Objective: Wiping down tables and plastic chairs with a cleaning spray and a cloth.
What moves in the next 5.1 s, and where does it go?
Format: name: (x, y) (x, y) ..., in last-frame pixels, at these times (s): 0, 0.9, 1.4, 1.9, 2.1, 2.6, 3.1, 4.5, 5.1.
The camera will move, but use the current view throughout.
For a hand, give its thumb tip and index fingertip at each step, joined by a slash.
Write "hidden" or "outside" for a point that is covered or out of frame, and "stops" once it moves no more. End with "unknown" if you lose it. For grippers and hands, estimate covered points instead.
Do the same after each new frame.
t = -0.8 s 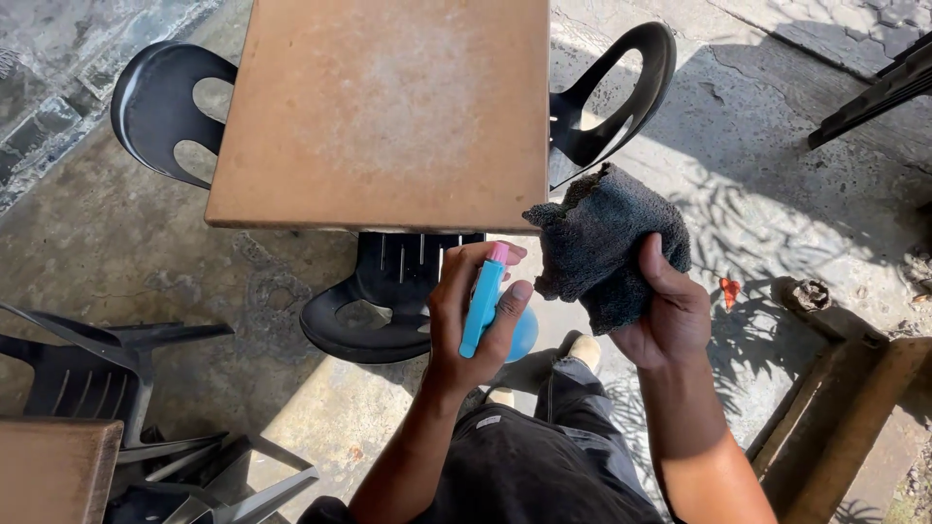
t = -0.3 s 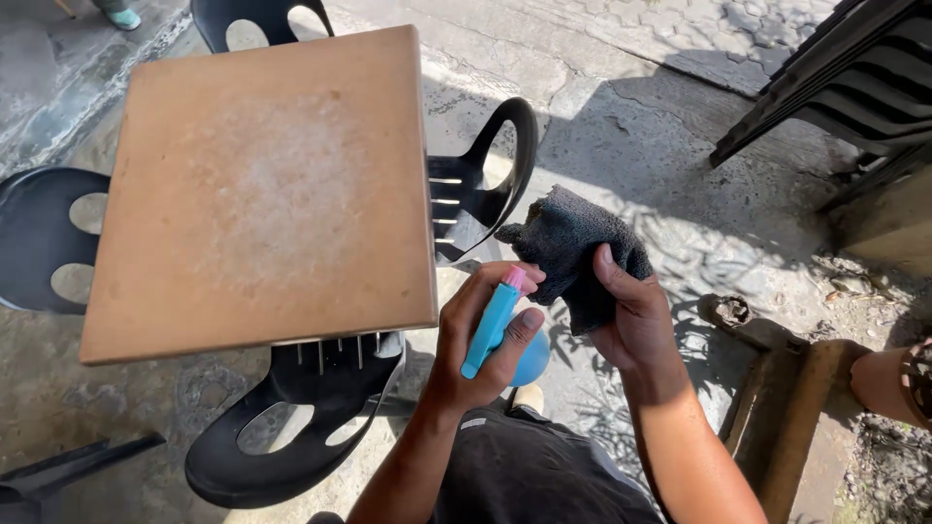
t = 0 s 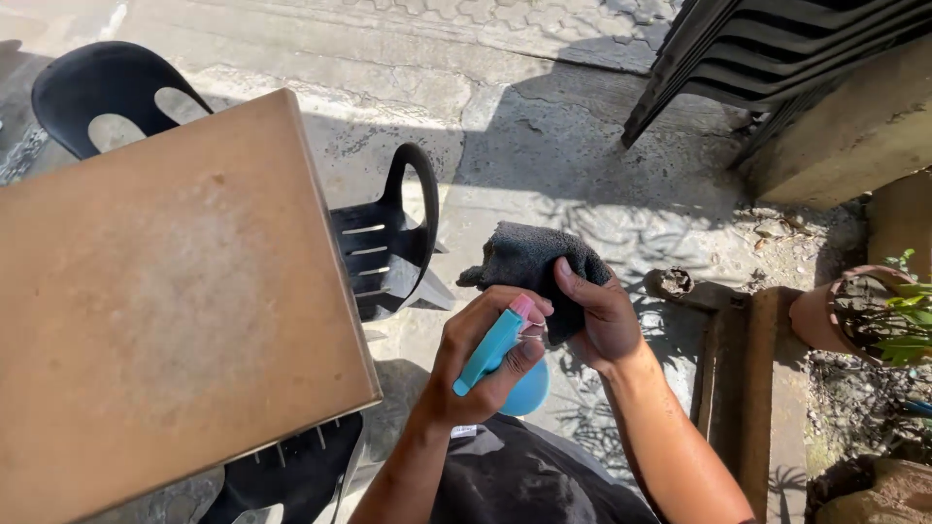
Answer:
blue spray bottle with pink nozzle: (510, 364) outside outside outside outside outside outside outside outside
dark grey cleaning cloth: (536, 269) outside outside outside outside outside outside outside outside
left hand: (541, 340)/(533, 315) outside outside outside outside outside outside outside outside
right hand: (563, 262)/(533, 246) outside outside outside outside outside outside outside outside

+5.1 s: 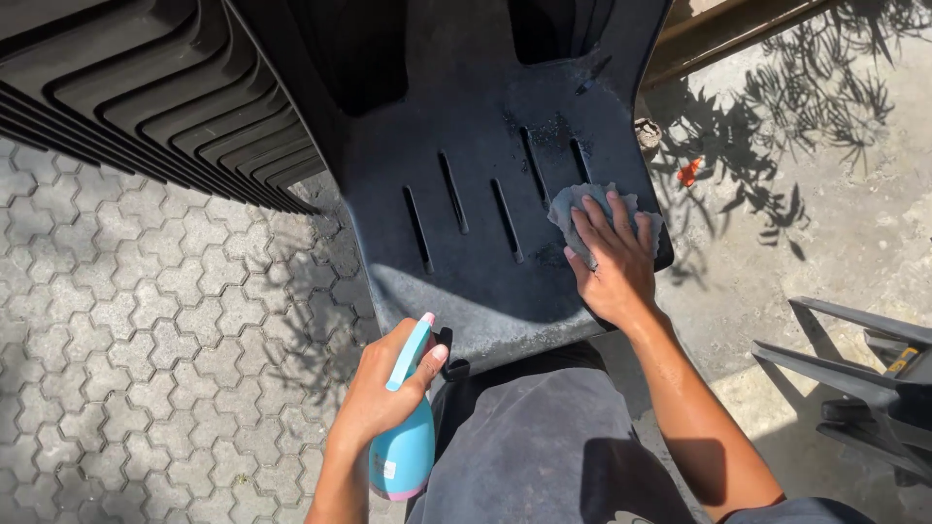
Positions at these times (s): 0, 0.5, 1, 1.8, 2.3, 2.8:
blue spray bottle with pink nozzle: (403, 419) (403, 470) (389, 429) (387, 400) (453, 370) (511, 289)
dark grey cleaning cloth: (600, 223) (563, 209) (537, 226) (513, 275) (558, 298) (599, 160)
left hand: (443, 347)/(429, 349) (433, 394)/(419, 392) (395, 355)/(384, 359) (392, 329)/(382, 333) (485, 299)/(476, 299) (528, 207)/(523, 191)
right hand: (570, 253)/(574, 214) (530, 241)/(533, 196) (503, 265)/(496, 221) (494, 316)/(474, 272) (543, 337)/(529, 293) (582, 204)/(585, 155)

